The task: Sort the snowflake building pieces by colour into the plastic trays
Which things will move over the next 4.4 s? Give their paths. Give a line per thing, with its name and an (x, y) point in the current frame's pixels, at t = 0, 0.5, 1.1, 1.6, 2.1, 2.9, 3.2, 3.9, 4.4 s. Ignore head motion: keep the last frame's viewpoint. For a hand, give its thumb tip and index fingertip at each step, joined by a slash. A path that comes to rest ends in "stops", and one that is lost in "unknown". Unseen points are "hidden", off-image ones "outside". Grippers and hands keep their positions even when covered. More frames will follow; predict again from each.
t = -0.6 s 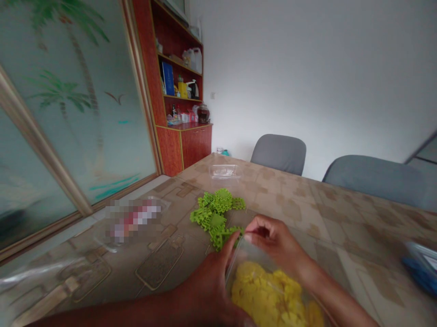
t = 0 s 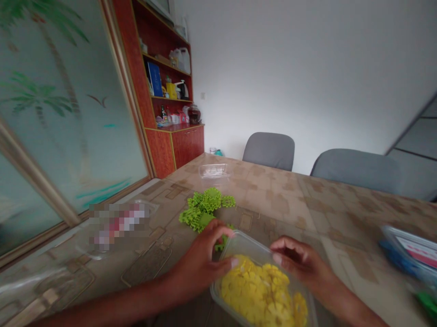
clear plastic tray (yellow pieces' box): (263, 286) (262, 292) (262, 291) (250, 274) (252, 274) (254, 271) (253, 270) (257, 273) (264, 282)
plain clear plastic lid: (263, 279) (264, 285) (265, 287) (254, 270) (257, 271) (257, 268) (258, 267) (263, 271) (268, 279)
bunch of yellow snowflake pieces: (262, 292) (260, 294) (261, 295) (250, 276) (252, 276) (254, 274) (253, 272) (264, 275) (268, 284)
left hand: (232, 261)/(235, 243) (233, 243)/(230, 249) (220, 307)/(232, 238) (217, 259)/(222, 223) (214, 287)/(220, 222) (216, 290)/(226, 232) (217, 280)/(216, 222) (259, 324)/(271, 242) outside/(279, 247)
right hand: (273, 253)/(272, 260) (273, 242)/(287, 260) (273, 244)/(289, 259) (303, 303)/(300, 298) outside/(293, 322) (320, 326)/(299, 316) outside/(297, 315) (307, 301)/(286, 288) (284, 268)/(270, 246)

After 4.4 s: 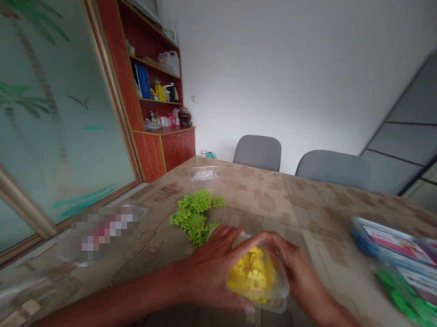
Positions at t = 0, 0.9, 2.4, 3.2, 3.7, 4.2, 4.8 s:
clear plastic tray (yellow pieces' box): (249, 272) (255, 280) (248, 275) (232, 256) (190, 185) (198, 188) (198, 178)
plain clear plastic lid: (249, 266) (255, 273) (101, 241) stops
bunch of yellow snowflake pieces: (251, 274) (258, 284) (250, 277) (233, 258) (188, 184) (200, 193) (212, 213)
left hand: (251, 323)/(262, 240) (242, 323)/(267, 251) (129, 238)/(134, 214) (207, 223)/(220, 224) (178, 184)/(179, 176) (185, 189)/(185, 174) (191, 195)/(194, 173)
right hand: (266, 259)/(254, 240) (281, 253)/(264, 245) (268, 253)/(273, 271) (264, 226)/(258, 241) (257, 227)/(251, 229) unknown

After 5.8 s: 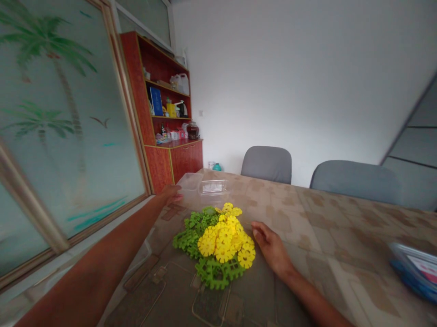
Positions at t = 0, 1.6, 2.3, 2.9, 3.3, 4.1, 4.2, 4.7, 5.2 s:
clear plastic tray (red pieces' box): hidden hidden hidden hidden (366, 278) outside outside outside outside
clear lid with red and white label: hidden hidden hidden hidden (364, 269) outside outside stops
bunch of red building pieces: hidden hidden hidden hidden (366, 278) outside outside stops
left hand: (187, 184)/(186, 184) outside outside outside (328, 296)/(310, 256) (240, 282)/(245, 277) (239, 283)/(244, 278) (237, 283)/(241, 279) (237, 283)/(240, 280)
right hand: (254, 230)/(249, 226) outside unknown

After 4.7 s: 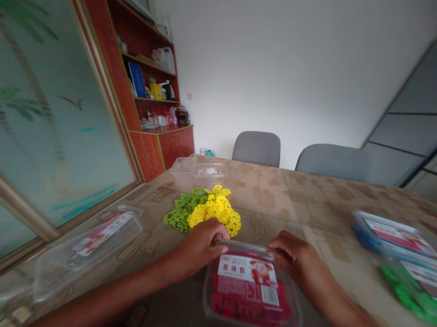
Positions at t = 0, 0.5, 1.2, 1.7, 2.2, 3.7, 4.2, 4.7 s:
clear plastic tray (red pieces' box): (251, 291) (249, 289) (246, 298) (250, 301) (260, 286) hidden (240, 275) (250, 282)
clear lid with red and white label: (250, 281) (248, 282) (248, 294) (252, 296) (261, 280) hidden (234, 269) (269, 244)
bunch of red building pieces: (249, 293) (248, 292) (246, 300) (250, 302) (258, 287) hidden (232, 281) (246, 282)
left hand: (222, 248)/(225, 245) (221, 248)/(224, 246) (220, 256)/(219, 254) (225, 258)/(221, 257) (227, 320)/(237, 225) unknown
right hand: (271, 251)/(269, 260) (274, 253)/(275, 263) (271, 272)/(282, 275) (270, 270)/(283, 276) (277, 254)/(287, 262) unknown

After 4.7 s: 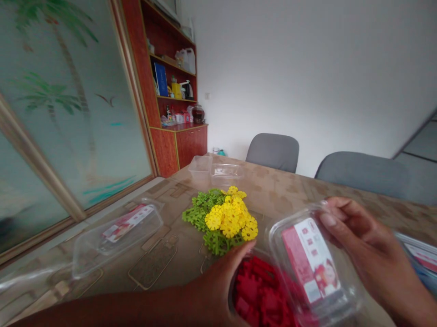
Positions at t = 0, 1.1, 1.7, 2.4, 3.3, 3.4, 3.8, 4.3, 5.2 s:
clear plastic tray (red pieces' box): (272, 294) (278, 293) (275, 293) (241, 242) (203, 175) (204, 175) (211, 160) (253, 173) (257, 181)
clear lid with red and white label: (313, 263) hidden (121, 242) (127, 230) stops
bunch of red building pieces: (268, 294) (274, 295) (273, 295) (243, 244) (207, 223) (208, 223) (210, 217) stops
right hand: (323, 216)/(322, 214) (288, 238)/(283, 240) (281, 263)/(298, 280) (283, 228)/(270, 230) (271, 238)/(266, 241) (271, 238)/(265, 241) (245, 274)/(230, 266) (180, 286)/(184, 278) (208, 272)/(203, 260)

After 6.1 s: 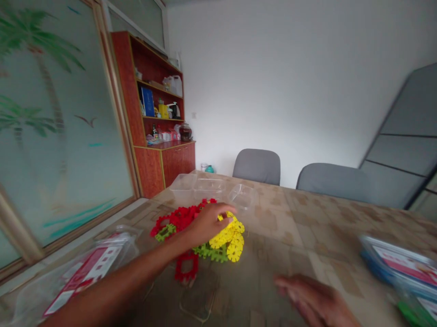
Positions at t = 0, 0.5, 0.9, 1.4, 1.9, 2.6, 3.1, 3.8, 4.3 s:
lidded clear box of green pieces: hidden hidden hidden (302, 323) (241, 313) (243, 316) (242, 318) (247, 324) (248, 325)
left hand: (229, 218)/(236, 213) outside/(360, 314) outside/(331, 279) outside/(270, 253) (229, 288)/(232, 263) (235, 291)/(233, 268) (238, 291)/(236, 268) (236, 275)/(226, 278) (236, 274)/(227, 283)

